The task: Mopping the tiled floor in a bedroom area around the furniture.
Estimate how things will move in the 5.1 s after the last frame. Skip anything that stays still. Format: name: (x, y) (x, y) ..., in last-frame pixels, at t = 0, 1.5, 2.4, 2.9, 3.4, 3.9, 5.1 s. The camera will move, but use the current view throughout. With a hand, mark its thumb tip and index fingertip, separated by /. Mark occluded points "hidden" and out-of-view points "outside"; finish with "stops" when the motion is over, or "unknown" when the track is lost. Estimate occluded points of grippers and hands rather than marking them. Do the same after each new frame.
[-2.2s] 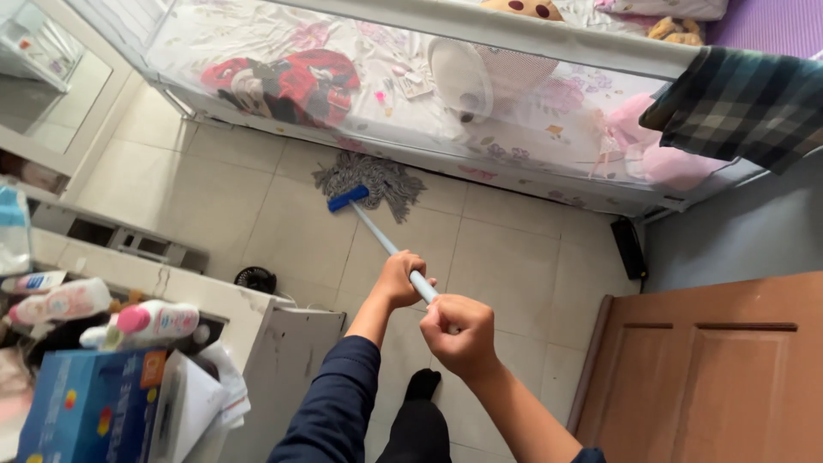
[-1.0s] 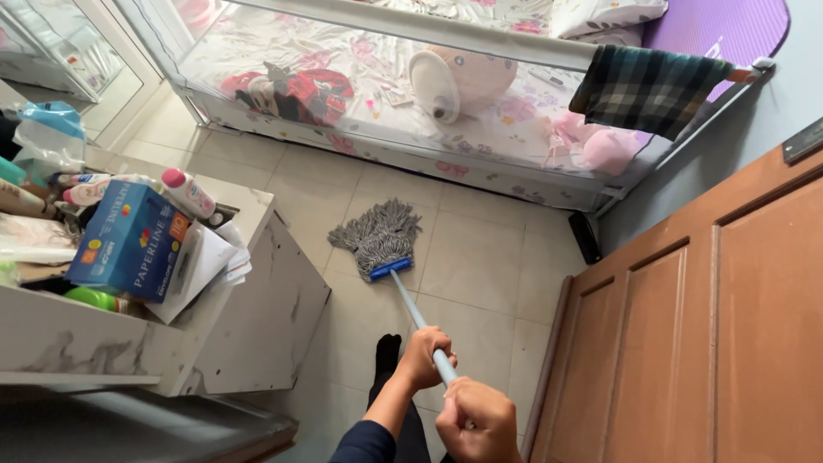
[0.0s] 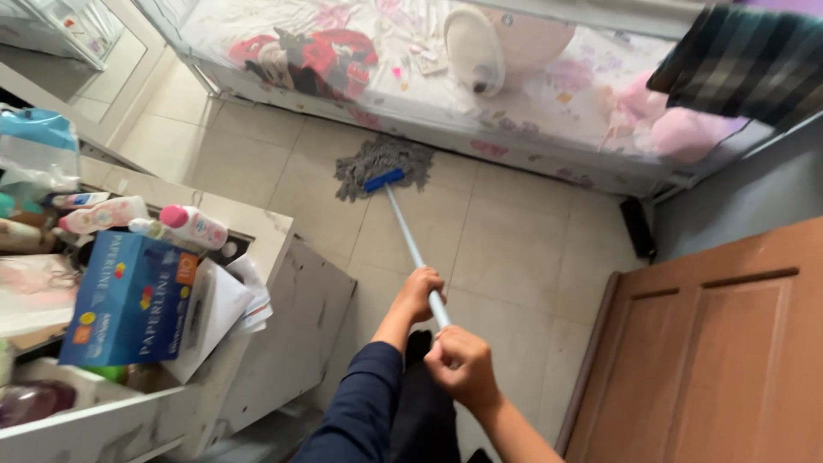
grey string mop with blue clamp and pale handle: (404, 228) (442, 348) (393, 187) (407, 226) (449, 328) (492, 374) (375, 195)
left hand: (438, 299)/(434, 300) (476, 369)/(469, 368) (424, 242)/(413, 239) (439, 282)/(427, 280) (485, 368)/(478, 365) (544, 419)/(543, 416) (425, 245)/(414, 246)
right hand: (435, 354)/(446, 366) outside (404, 248)/(422, 265) (429, 321)/(448, 336) outside/(516, 458) outside (408, 277)/(418, 257)

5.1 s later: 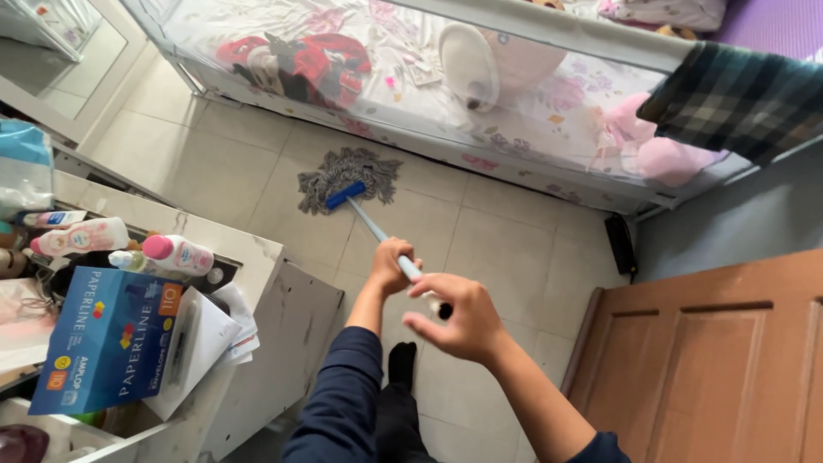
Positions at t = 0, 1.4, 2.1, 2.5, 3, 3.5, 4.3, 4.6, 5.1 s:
grey string mop with blue clamp and pale handle: (370, 224) outside (514, 353) (470, 231) (463, 207) (512, 225) (556, 286) (549, 344) (542, 461)
left hand: (419, 268)/(408, 269) outside (547, 418)/(542, 413) (497, 300)/(487, 299) (488, 280)/(478, 282) (537, 304)/(528, 302) (564, 368)/(555, 365) (559, 407)/(547, 402) outside
right hand: (404, 319)/(414, 297) outside outside (525, 350)/(532, 353) (507, 314)/(509, 318) (581, 338)/(587, 344) (606, 438)/(612, 444) outside outside

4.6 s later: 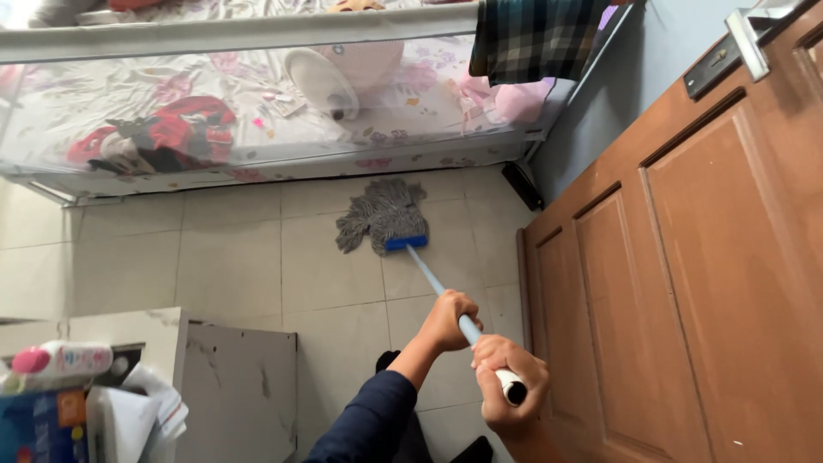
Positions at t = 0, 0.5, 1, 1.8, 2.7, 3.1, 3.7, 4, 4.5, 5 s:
grey string mop with blue clamp and pale handle: (428, 274) (453, 367) (458, 350) (399, 197) (427, 346) outside outside (453, 424) (409, 282) (415, 322)
left hand: (477, 325)/(464, 326) (499, 400)/(490, 407) (492, 396)/(484, 404) (435, 266)/(427, 270) (464, 373)/(455, 382) outside outside (499, 436)/(487, 444) (445, 326)/(437, 331) (449, 360)/(438, 365)
right hand: (486, 372)/(490, 377) outside outside (423, 292)/(432, 293) outside outside outside outside (450, 409)/(455, 412) (451, 462)/outside

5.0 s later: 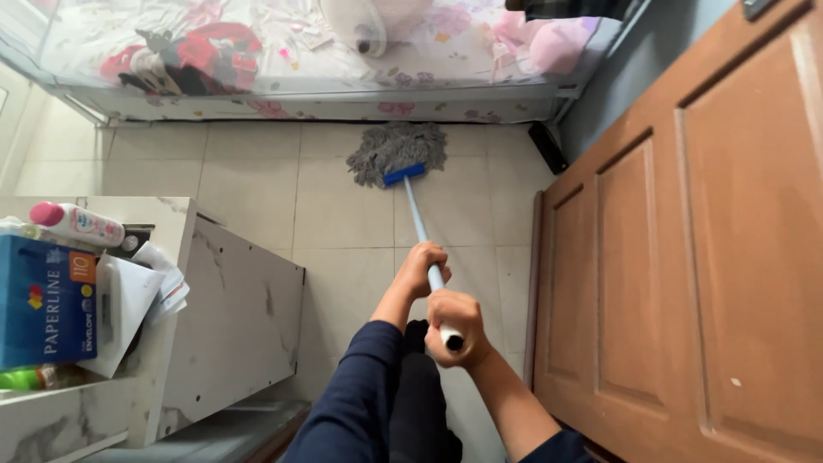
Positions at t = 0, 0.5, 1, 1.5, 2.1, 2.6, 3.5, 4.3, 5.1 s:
grey string mop with blue clamp and pale handle: (417, 215) (438, 344) (446, 403) (447, 314) (385, 145) (354, 196) outside (328, 257) (319, 252)
left hand: (445, 272)/(434, 274) (463, 376)/(457, 379) (476, 411)/(460, 410) (503, 365)/(494, 368) (417, 215)/(408, 217) (386, 257)/(376, 258) outside (377, 320)/(367, 325) (367, 311)/(358, 311)
right hand: (433, 323)/(441, 333) outside outside (538, 438)/(527, 431) (395, 218)/(394, 227) (349, 292)/(348, 302) outside (332, 384)/(341, 403) (311, 367)/(322, 392)

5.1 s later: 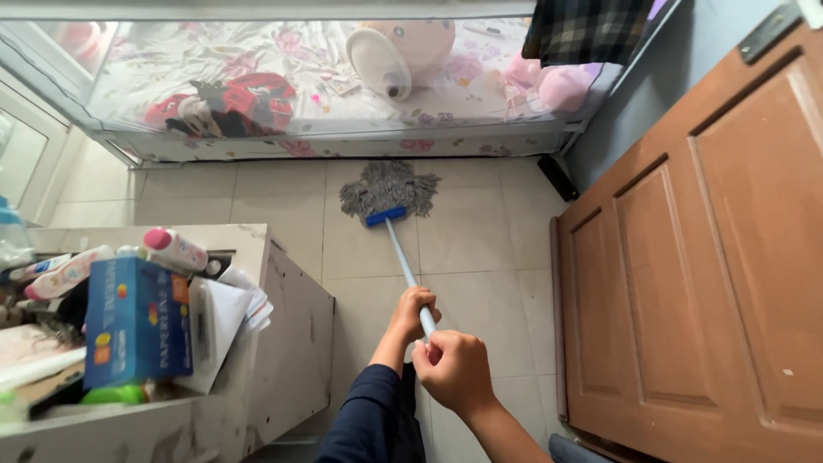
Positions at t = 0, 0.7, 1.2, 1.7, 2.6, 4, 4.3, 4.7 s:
grey string mop with blue clamp and pale handle: (401, 256) outside outside (371, 333) (359, 302) (380, 399) (363, 313) (354, 267)
left hand: (433, 314)/(426, 314) outside outside (415, 380)/(408, 386) (413, 342)/(398, 335) (409, 411)/(400, 411) (382, 349)/(375, 348) (374, 320)/(366, 317)
right hand: (424, 349)/(438, 369) outside outside outside (381, 396)/(382, 402) outside (360, 441)/(371, 462) (351, 376)/(362, 395)

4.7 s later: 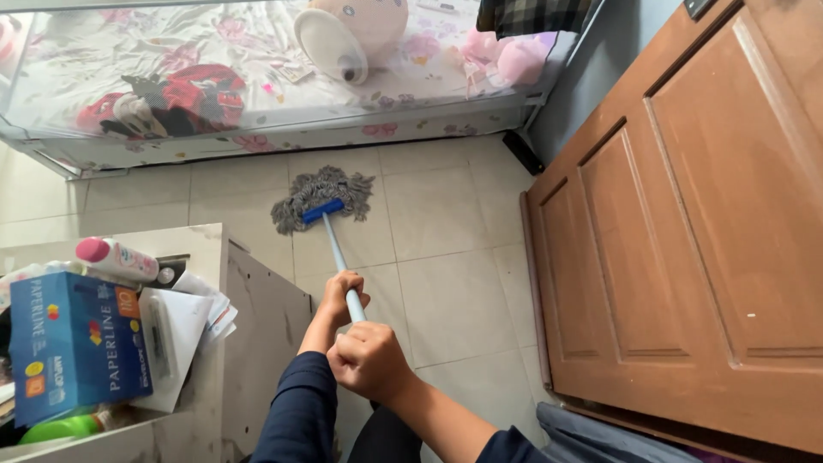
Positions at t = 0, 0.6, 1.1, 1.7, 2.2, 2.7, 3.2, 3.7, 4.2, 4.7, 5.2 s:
grey string mop with blue clamp and pale handle: (336, 247) (349, 310) (384, 432) (379, 443) (349, 366) (336, 317) (353, 308) (370, 385) (343, 414) outside outside
left hand: (361, 301)/(353, 299) (374, 354)/(368, 350) (405, 437)/(399, 436) (403, 431)/(398, 432) (384, 393)/(375, 390) (370, 361)/(362, 358) (389, 350)/(380, 348) (420, 421)/(406, 422) (378, 462)/(368, 461) outside outside
right hand: (341, 349)/(355, 364) (350, 445)/outside outside outside outside (296, 462)/outside outside outside outside outside outside

